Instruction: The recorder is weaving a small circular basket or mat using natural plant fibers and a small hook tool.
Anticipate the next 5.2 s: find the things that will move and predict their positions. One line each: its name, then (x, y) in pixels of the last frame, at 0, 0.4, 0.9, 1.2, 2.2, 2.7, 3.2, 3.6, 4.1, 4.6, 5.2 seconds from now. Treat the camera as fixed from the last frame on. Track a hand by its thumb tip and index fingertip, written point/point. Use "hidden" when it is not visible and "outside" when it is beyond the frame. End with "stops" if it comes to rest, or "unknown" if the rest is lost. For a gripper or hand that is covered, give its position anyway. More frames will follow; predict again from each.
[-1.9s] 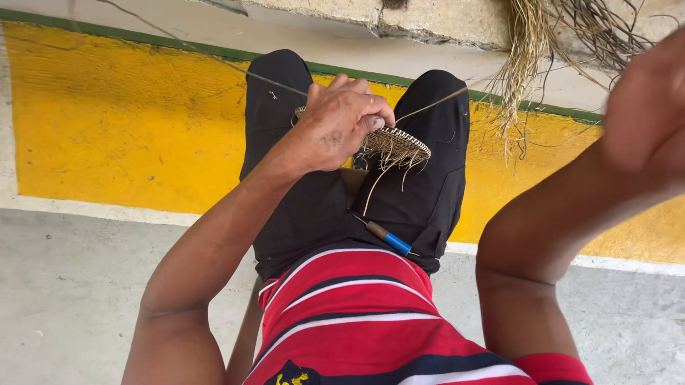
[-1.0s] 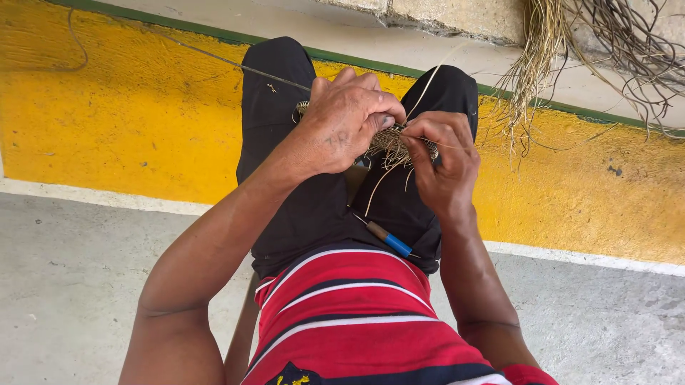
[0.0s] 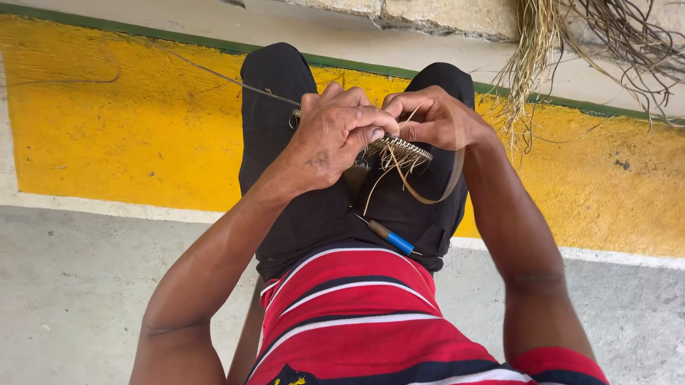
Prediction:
round woven fiber mat: (366, 141) (367, 122) (378, 99) (382, 102) (369, 122) (375, 119) (372, 123) (371, 127) stops
pale weaving fiber strand: (430, 201) (441, 77) (471, 36) (475, 44) (401, 39) (402, 57) (412, 59) (422, 62) (419, 60) (421, 62) (452, 59)
left hand: (379, 130)/(396, 132) (380, 102)/(396, 102) (415, 38)/(420, 46) (411, 48)/(422, 53) (392, 111)/(416, 101) (402, 111)/(419, 105) (379, 102)/(398, 103) (377, 113)/(400, 110) (381, 111)/(402, 109) (377, 112)/(401, 110) (387, 116)/(404, 115)
right hand: (393, 133)/(385, 129) (421, 77)/(411, 76) (439, 73)/(439, 60) (442, 75)/(442, 66) (416, 50)/(409, 75) outside/(426, 6) unknown

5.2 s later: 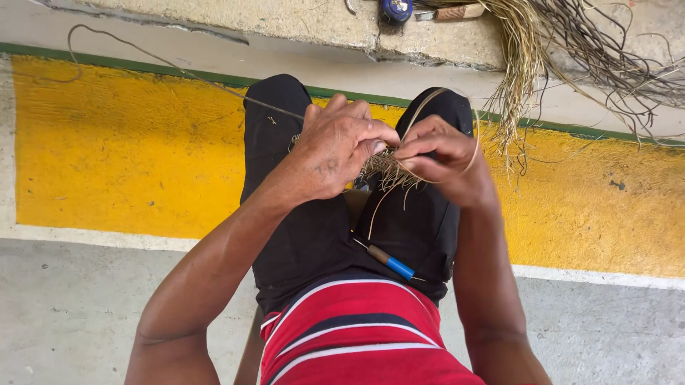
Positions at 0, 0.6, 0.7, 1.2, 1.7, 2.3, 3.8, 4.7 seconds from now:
pale weaving fiber strand: (439, 92) (391, 96) (391, 97) (384, 85) (399, 106) (354, 63) (406, 100) (409, 98)
right hand: (404, 152)/(408, 145) (392, 98)/(391, 100) (401, 82)/(394, 91) (386, 29)/(390, 58) (403, 100)/(399, 127) (361, 85)/(388, 103) (415, 146)/(425, 138) (407, 149)/(419, 141)

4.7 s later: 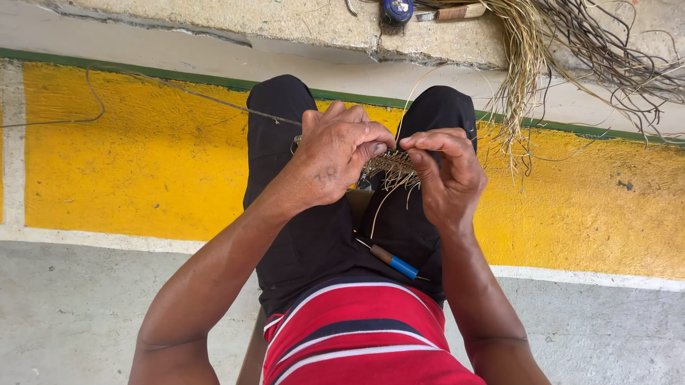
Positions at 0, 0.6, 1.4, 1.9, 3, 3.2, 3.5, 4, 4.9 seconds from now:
blue-handled awl tool: (394, 261) (394, 261) (426, 226) (423, 237) (418, 240) (416, 242) (415, 238) (416, 240) (410, 237)
pale weaving fiber strand: (408, 103) (401, 117) (455, 133) stops
left hand: (381, 150)/(393, 147) (385, 152)/(391, 146) (397, 187)/(402, 171) (390, 205)/(397, 195) (385, 203)/(396, 192) (385, 200)/(396, 186) (384, 201)/(395, 188) (386, 203)/(394, 190) (385, 203)/(369, 187)
right hand: (408, 152)/(419, 144) (415, 174)/(428, 163) (418, 228)/(418, 202) (411, 232)/(408, 209) (412, 224)/(397, 209) (410, 234)/(398, 204) (406, 233)/(398, 211) (409, 221)/(395, 208) (408, 223)/(394, 203)

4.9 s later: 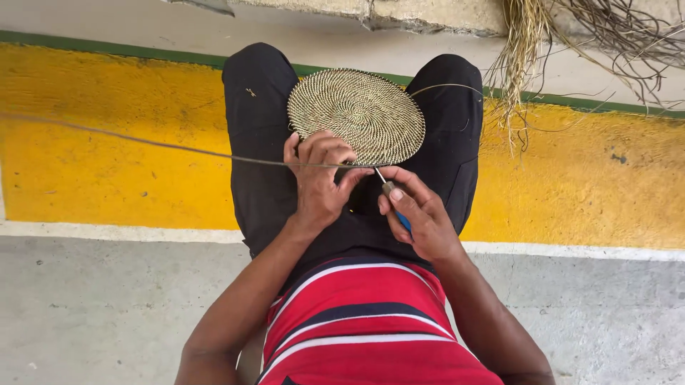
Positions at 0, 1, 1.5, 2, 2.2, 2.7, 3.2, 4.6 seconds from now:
right hand: (396, 192)/(382, 173) (394, 196)/(381, 173) (392, 193)/(378, 180) (388, 193)/(379, 176) (385, 193)/(380, 172) (391, 200)/(381, 174) (392, 195)/(379, 174) (382, 196)/(375, 175)

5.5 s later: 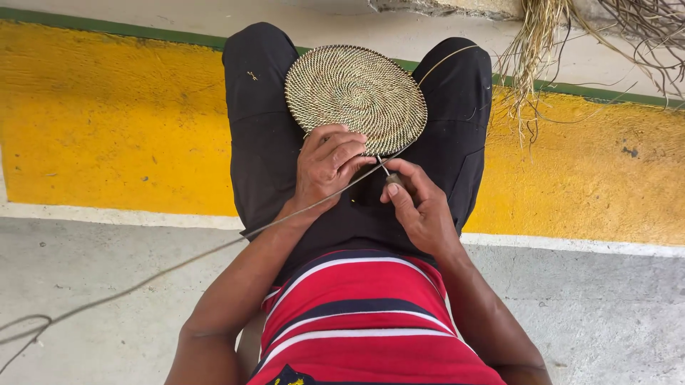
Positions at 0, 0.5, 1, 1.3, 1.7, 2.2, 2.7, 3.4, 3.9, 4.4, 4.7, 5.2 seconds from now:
round woven fiber mat: (356, 102) (357, 102) (356, 100) (357, 99) (354, 99) (358, 101) (358, 100) (358, 100) (358, 99) (361, 105) (379, 129) (369, 134)
blue-handled awl tool: (399, 194) (399, 198) (396, 197) (393, 192) (396, 195) (399, 195) (396, 197) (395, 197) (389, 193) (404, 241) (413, 231) (413, 231)
left hand: (375, 161)/(365, 145) (374, 159)/(365, 145) (373, 159)/(365, 142) (374, 161)/(367, 143) (371, 158)/(368, 142) (373, 159)/(368, 143) (373, 159)/(368, 142) (370, 160)/(366, 145) (368, 160)/(366, 145) (376, 147)/(366, 132) (369, 131)/(354, 116) (350, 112)/(331, 96)
right hand: (393, 186)/(388, 164) (396, 188)/(383, 165) (393, 186)/(379, 164) (387, 186)/(383, 164) (391, 185)/(379, 161) (394, 186)/(389, 164) (391, 187)/(380, 164) (390, 180)/(378, 164) (382, 183)/(377, 161) (394, 232)/(391, 211) (413, 215)/(416, 202) (418, 134)/(422, 123)

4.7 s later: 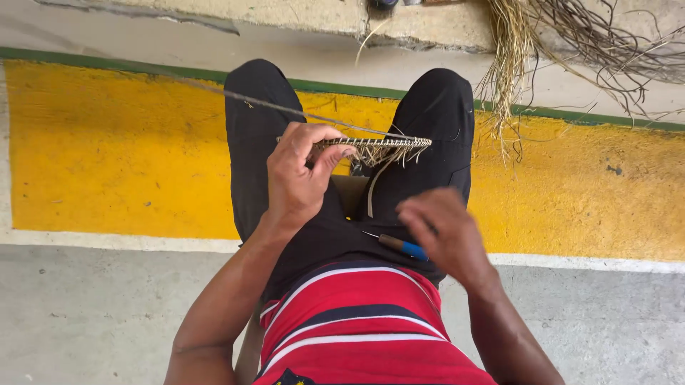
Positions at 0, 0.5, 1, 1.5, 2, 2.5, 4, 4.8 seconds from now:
round woven fiber mat: (359, 145) (350, 150) (347, 128) (355, 117) (360, 132) (361, 144) (350, 142) (345, 141)
pale weaving fiber strand: (366, 41) (366, 41) (366, 41) (366, 41) (408, 45) (388, 76) (366, 58) (367, 73)
left hand: (350, 147)/(336, 134) (330, 130)/(312, 116) (345, 95)/(336, 80) (375, 69)/(368, 62) (383, 102)/(372, 96) (375, 118)/(366, 120) (375, 120)/(377, 120) (369, 119)/(375, 119)
right hand: (400, 225)/(401, 213) (396, 149)/(398, 139) (393, 125)/(391, 107) (404, 102)/(403, 77) (415, 79)/(401, 96) (375, 62)/(387, 79) (392, 130)/(397, 125) (378, 145)/(382, 132)

